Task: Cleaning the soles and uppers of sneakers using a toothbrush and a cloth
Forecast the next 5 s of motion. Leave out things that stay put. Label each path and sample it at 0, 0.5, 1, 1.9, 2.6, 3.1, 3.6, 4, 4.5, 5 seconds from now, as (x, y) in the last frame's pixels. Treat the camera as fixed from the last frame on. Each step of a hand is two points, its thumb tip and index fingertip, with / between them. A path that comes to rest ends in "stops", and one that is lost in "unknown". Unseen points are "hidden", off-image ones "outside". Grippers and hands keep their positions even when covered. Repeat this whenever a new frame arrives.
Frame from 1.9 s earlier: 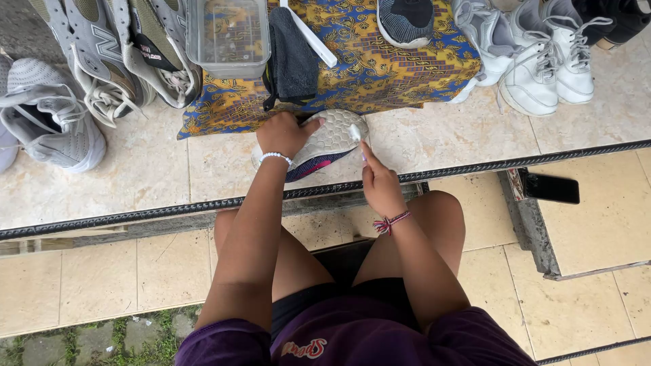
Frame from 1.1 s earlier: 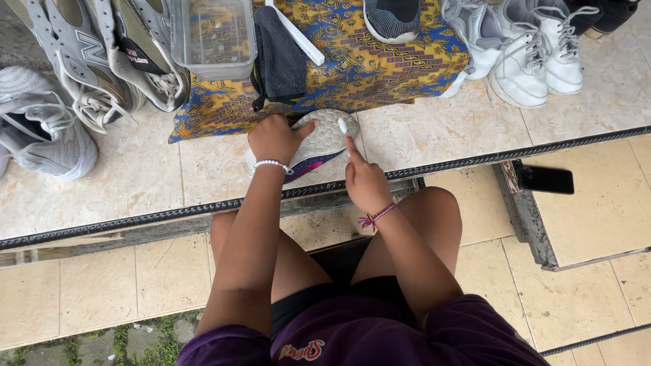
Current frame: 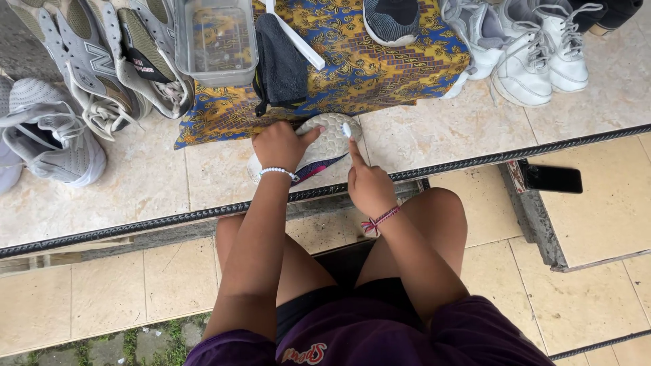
white and purple toothbrush: (353, 148) (354, 161) (353, 142) (334, 140) (326, 147) (348, 133) (322, 154) (337, 162) (367, 155) (346, 168)
left hand: (323, 133)/(289, 143) (323, 134)/(289, 142) (322, 132)/(288, 141) (319, 128)/(291, 140) (295, 123)/(290, 137) (295, 124)/(286, 132) (296, 123)/(290, 137) (296, 123)/(291, 139) (314, 126)/(291, 143) (319, 127)/(293, 143)
right hand: (354, 169)/(350, 139) (358, 182)/(353, 153) (359, 155)/(352, 132) (346, 157)/(331, 130) (337, 161)/(323, 137) (353, 146)/(346, 121) (331, 174)/(318, 145) (342, 179)/(336, 150) (370, 168)/(369, 142) (351, 184)/(347, 156)

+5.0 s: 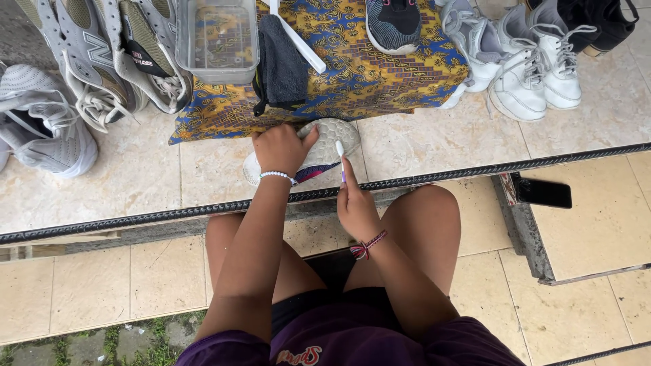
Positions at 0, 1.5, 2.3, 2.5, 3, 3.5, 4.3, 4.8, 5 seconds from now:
white and purple toothbrush: (343, 171) (350, 175) (333, 171) (355, 147) (328, 166) (355, 147) (357, 144) (328, 155) (357, 144)
left hand: (317, 129)/(290, 143) (316, 127)/(290, 143) (315, 128)/(291, 144) (315, 129)/(291, 145) (301, 122)/(292, 146) (298, 124)/(292, 143) (301, 124)/(292, 145) (308, 126)/(291, 145) (307, 126)/(290, 144)
right hand: (347, 187)/(345, 158) (357, 193)/(350, 165) (344, 185)/(331, 161) (361, 163)/(351, 136) (339, 180)/(322, 154) (359, 162)/(352, 137) (361, 157)/(354, 132) (336, 169)/(326, 142) (359, 157)/(356, 131)

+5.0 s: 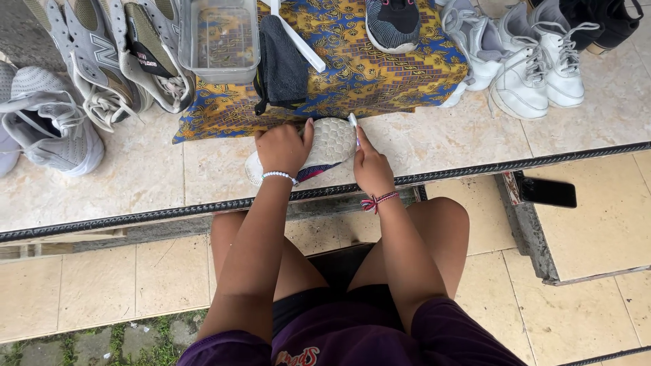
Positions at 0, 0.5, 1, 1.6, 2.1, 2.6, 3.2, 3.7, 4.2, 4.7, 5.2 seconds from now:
white and purple toothbrush: (358, 140) (333, 153) (356, 161) (325, 100) (248, 38) (253, 43) (363, 146) (368, 156) (352, 160) (339, 159) (354, 139)
dark and pink sneaker with white hexagon-tread sole: (303, 151) (303, 151) (303, 151) (298, 148) (292, 148) (291, 146) (297, 145) stops
left hand: (309, 123)/(292, 141) (309, 122)/(293, 141) (309, 124)/(293, 142) (312, 122)/(293, 139) (305, 123)/(288, 140) (303, 122)/(285, 137) (311, 120)/(288, 134) (328, 120)/(310, 119) (332, 120)/(309, 120) (326, 120)/(309, 124) (321, 117)/(308, 125)
right hand: (359, 153)/(357, 127) (339, 168)/(332, 142) (364, 180)/(359, 153) (342, 120)/(331, 104) (267, 42)/(257, 39) (272, 55)/(258, 43) (371, 159)/(362, 141) (369, 170)/(367, 148) (358, 177)/(351, 148) (346, 177)/(336, 149) (358, 154)/(352, 126)

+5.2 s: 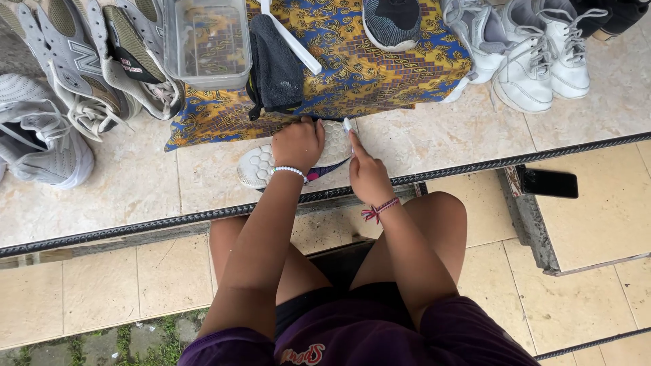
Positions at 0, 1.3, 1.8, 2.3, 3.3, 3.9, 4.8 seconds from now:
white and purple toothbrush: (353, 145) (341, 161) (341, 172) (352, 171) (357, 175) (343, 186) (342, 177)
right hand: (357, 161)/(351, 132) (346, 179)/(337, 150) (347, 193)/(336, 161) (354, 190)/(351, 159) (364, 191)/(359, 163) (351, 204)/(339, 173) (351, 194)/(334, 168)

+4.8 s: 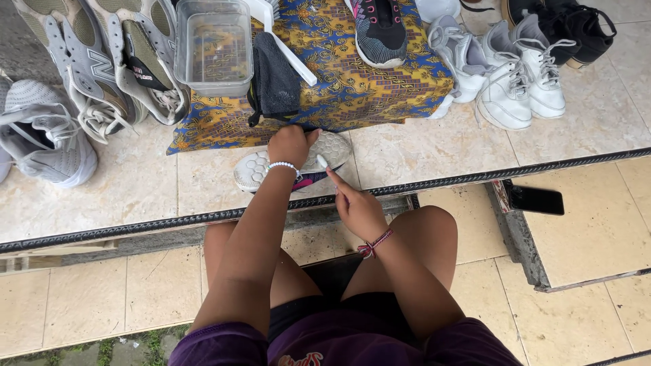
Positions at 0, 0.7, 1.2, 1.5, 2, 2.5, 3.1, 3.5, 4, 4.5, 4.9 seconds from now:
white and purple toothbrush: (333, 178) (343, 176) (354, 159) (348, 160) (350, 158) (333, 159) (333, 158) (339, 150) (329, 151) (333, 151) (333, 165)
right hand: (341, 195)/(326, 170) (350, 188)/(343, 163) (356, 171)/(352, 147) (352, 174)/(347, 149) (350, 174)/(348, 148) (337, 174)/(332, 146) (338, 175)/(329, 148) (342, 162)/(335, 138) (334, 165)/(324, 139) (338, 166)/(329, 140) (337, 181)/(328, 154)

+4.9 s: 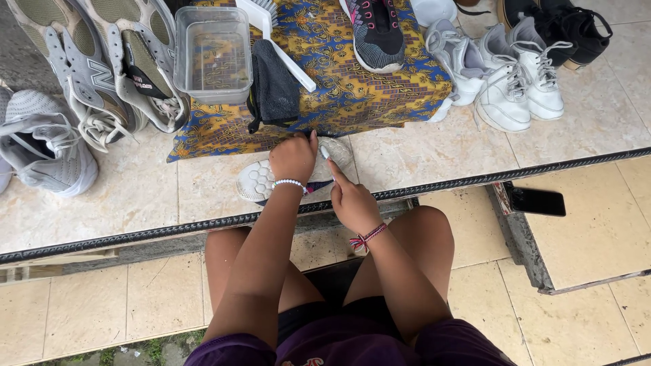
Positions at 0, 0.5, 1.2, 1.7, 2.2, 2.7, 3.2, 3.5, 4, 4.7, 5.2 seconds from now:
white and purple toothbrush: (334, 171) (339, 181) (356, 164) (355, 166) (336, 173) (324, 182) (352, 159) (347, 163) (325, 165) (326, 169) (348, 160)
left hand: (314, 136)/(296, 144) (314, 136)/(300, 149) (313, 135)/(301, 153) stops
right hand: (338, 186)/(329, 159) (344, 198)/(337, 169) (356, 178)/(354, 154) (357, 181)/(355, 155) (340, 187)/(332, 164) (328, 204)/(321, 171) (352, 172)/(348, 146) (351, 174)/(344, 148) (329, 183)/(321, 154) (332, 184)/(320, 160) (354, 172)/(343, 148)

